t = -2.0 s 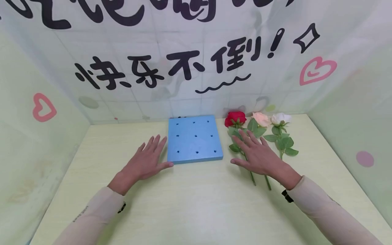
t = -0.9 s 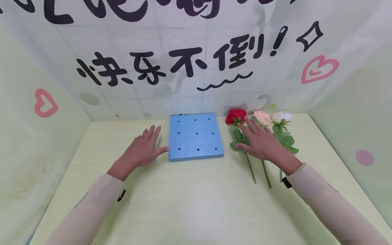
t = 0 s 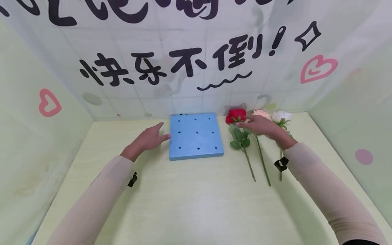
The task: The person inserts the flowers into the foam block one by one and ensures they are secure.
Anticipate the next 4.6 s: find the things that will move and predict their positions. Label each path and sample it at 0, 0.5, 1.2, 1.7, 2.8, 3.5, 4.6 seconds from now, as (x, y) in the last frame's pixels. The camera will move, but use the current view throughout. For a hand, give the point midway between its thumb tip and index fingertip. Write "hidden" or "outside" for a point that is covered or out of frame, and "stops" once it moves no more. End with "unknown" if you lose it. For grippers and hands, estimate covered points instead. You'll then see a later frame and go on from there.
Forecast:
red rose: (240, 134) (240, 134) (240, 134) (239, 135) (242, 131) (231, 117) (203, 89)
left hand: (160, 129) (159, 131) (164, 138) stops
right hand: (232, 122) (234, 128) (232, 133) (230, 136) (235, 133) (227, 124) (199, 98)

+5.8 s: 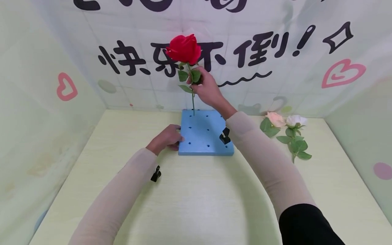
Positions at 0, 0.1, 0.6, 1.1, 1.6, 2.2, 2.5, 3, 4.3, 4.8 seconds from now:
red rose: (190, 73) (188, 73) (183, 78) (182, 84) (183, 87) (184, 86) (184, 84) (186, 84) stops
right hand: (184, 81) (182, 80) (178, 83) (177, 89) (178, 91) (180, 91) (180, 88) (185, 86) (257, 89) (265, 104)

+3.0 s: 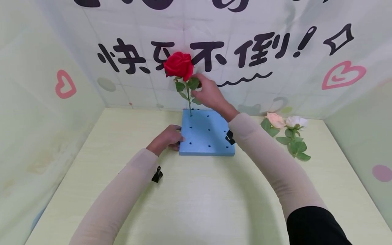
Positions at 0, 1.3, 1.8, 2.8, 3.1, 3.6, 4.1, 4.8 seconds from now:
right hand: (185, 85) (257, 89) (265, 105) (267, 133) (263, 139) (258, 140) (262, 138) (265, 131)

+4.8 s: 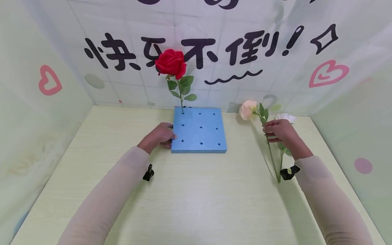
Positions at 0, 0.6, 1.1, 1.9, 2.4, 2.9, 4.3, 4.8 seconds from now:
peach rose: (265, 127) (260, 119) (254, 105) (244, 87) (230, 74) (218, 71) (202, 74) (200, 75)
right hand: (256, 128) (250, 121) (246, 112) (234, 95) (221, 83) (211, 79) (195, 82) (193, 83)

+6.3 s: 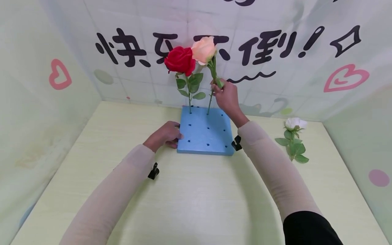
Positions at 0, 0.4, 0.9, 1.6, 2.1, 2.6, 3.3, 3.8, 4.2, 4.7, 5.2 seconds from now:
right hand: (205, 85) (204, 85) (207, 85) (205, 85) (205, 85) (222, 80) (269, 91) (288, 104) (293, 116) (290, 129) (283, 136)

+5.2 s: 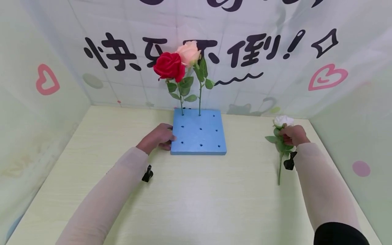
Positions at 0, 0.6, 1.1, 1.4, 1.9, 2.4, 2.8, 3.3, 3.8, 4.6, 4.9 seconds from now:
white rose: (282, 142) (283, 140) (285, 130) (286, 123) (279, 111) (265, 97) (250, 85) (232, 80) (223, 80) (218, 81) (219, 81)
right hand: (272, 134) (274, 132) (275, 121) (274, 115) (266, 104) (253, 90) (240, 78) (224, 73) (217, 74) (211, 75) (214, 74)

